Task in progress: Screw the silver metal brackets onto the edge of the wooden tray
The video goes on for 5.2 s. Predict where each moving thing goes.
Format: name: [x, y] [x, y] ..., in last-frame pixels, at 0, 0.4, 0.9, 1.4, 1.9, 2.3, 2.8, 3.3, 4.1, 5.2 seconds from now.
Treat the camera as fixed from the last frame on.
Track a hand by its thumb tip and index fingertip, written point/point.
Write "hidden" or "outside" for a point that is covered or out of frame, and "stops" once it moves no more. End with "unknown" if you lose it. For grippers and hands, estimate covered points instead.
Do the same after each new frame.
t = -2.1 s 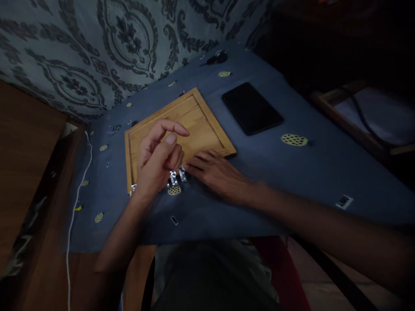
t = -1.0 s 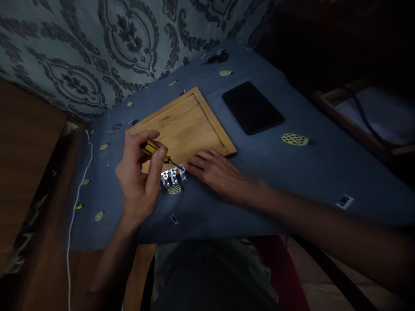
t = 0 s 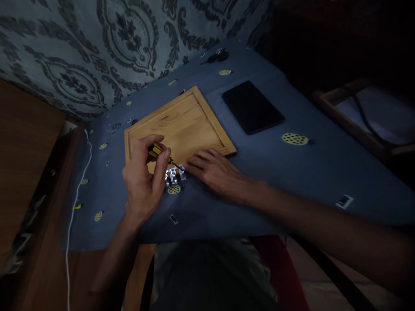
yellow and black screwdriver: [163, 155] [163, 156] [162, 157] [163, 159] [164, 159] [163, 153] hidden hidden [163, 160] [166, 164]
left hand: [167, 152]/[163, 139] [170, 153]/[165, 140] [168, 154]/[163, 144] [169, 157]/[168, 148] [167, 149]/[167, 150] [171, 140]/[177, 148] [160, 113]/[160, 156] [174, 125]/[155, 159] [117, 106]/[147, 154] [120, 119]/[152, 161]

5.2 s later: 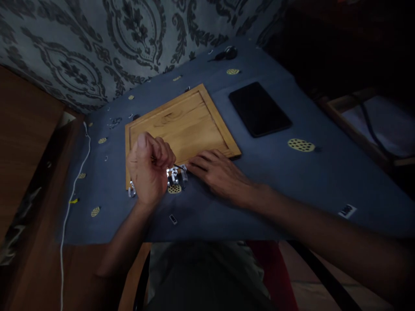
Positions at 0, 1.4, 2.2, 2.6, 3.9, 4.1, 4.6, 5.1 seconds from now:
yellow and black screwdriver: [172, 164] [165, 162] [166, 156] [166, 153] [169, 159] [170, 159] stops
left hand: [127, 114]/[156, 160] [160, 127]/[154, 137] [184, 119]/[178, 128] [163, 111]/[165, 128] [159, 122]/[181, 147] [161, 126]/[184, 150] [164, 130]/[184, 158] [160, 131]/[185, 161]

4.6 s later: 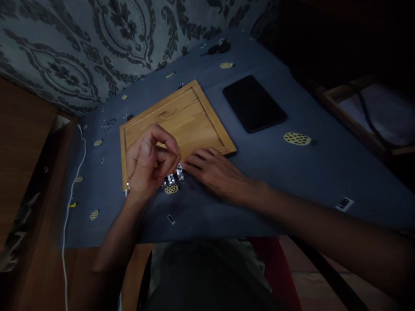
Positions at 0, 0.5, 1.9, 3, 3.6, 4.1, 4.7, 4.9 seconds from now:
yellow and black screwdriver: [158, 164] [157, 165] [166, 155] [132, 151] [135, 173] [138, 171] [148, 164] [154, 163]
left hand: [147, 133]/[174, 159] [143, 134]/[174, 163] [164, 113]/[173, 123] [98, 86]/[136, 124] [185, 179]/[173, 170] [187, 178]/[175, 172] [117, 116]/[133, 132] [122, 114]/[139, 129]

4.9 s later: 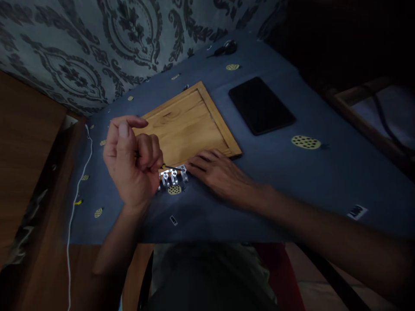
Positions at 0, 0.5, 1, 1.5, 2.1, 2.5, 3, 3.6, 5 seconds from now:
yellow and black screwdriver: [159, 164] [159, 164] [160, 161] [161, 161] [166, 159] [166, 161] [171, 162] [145, 150] [113, 179]
left hand: [129, 116]/[145, 130] [130, 114]/[147, 130] [140, 110]/[153, 127] [139, 111]/[156, 129] [168, 115]/[178, 118] [163, 104]/[170, 122] [176, 108]/[178, 127] [106, 90]/[134, 113] [53, 153]/[93, 156]
right hand: [193, 174]/[185, 172] [194, 175]/[185, 172] [194, 173]/[185, 171] [196, 173]/[185, 172] [195, 173]/[185, 172] [194, 174]/[185, 173] [194, 175]/[186, 172] [193, 174]/[185, 173] [208, 171]/[182, 168]

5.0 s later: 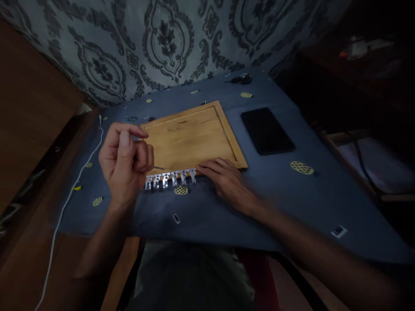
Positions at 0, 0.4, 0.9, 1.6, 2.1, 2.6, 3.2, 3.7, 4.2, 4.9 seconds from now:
yellow and black screwdriver: [144, 165] [92, 179] [87, 181] [113, 154] [137, 153] [133, 157] stops
silver metal hook bracket: [131, 119] [131, 119] [131, 119] [131, 119] [131, 119] [131, 119] [131, 119] [129, 126] [125, 133] hidden
left hand: [128, 129]/[146, 140] [55, 144]/[79, 152] [62, 149]/[72, 158] [121, 150]/[121, 150] [137, 158]/[137, 154] [136, 149]/[135, 146] [131, 128]/[128, 124] [129, 131]/[127, 127] [117, 128]/[122, 127] unknown
right hand: [214, 178]/[191, 171] [218, 163]/[203, 156] [244, 145]/[234, 143] [254, 144]/[239, 143] [251, 144]/[240, 143] unknown

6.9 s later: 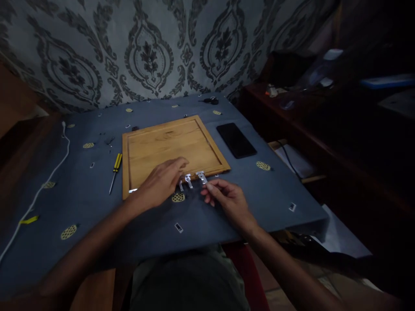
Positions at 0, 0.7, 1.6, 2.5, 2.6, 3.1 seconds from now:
left hand: [180, 171]/[189, 167] [184, 173]/[195, 169] [186, 175]/[196, 172] [199, 188]/[194, 173] [199, 187]/[195, 172] [198, 189]/[198, 168]
right hand: [204, 185]/[203, 189] [199, 180]/[199, 188] stops

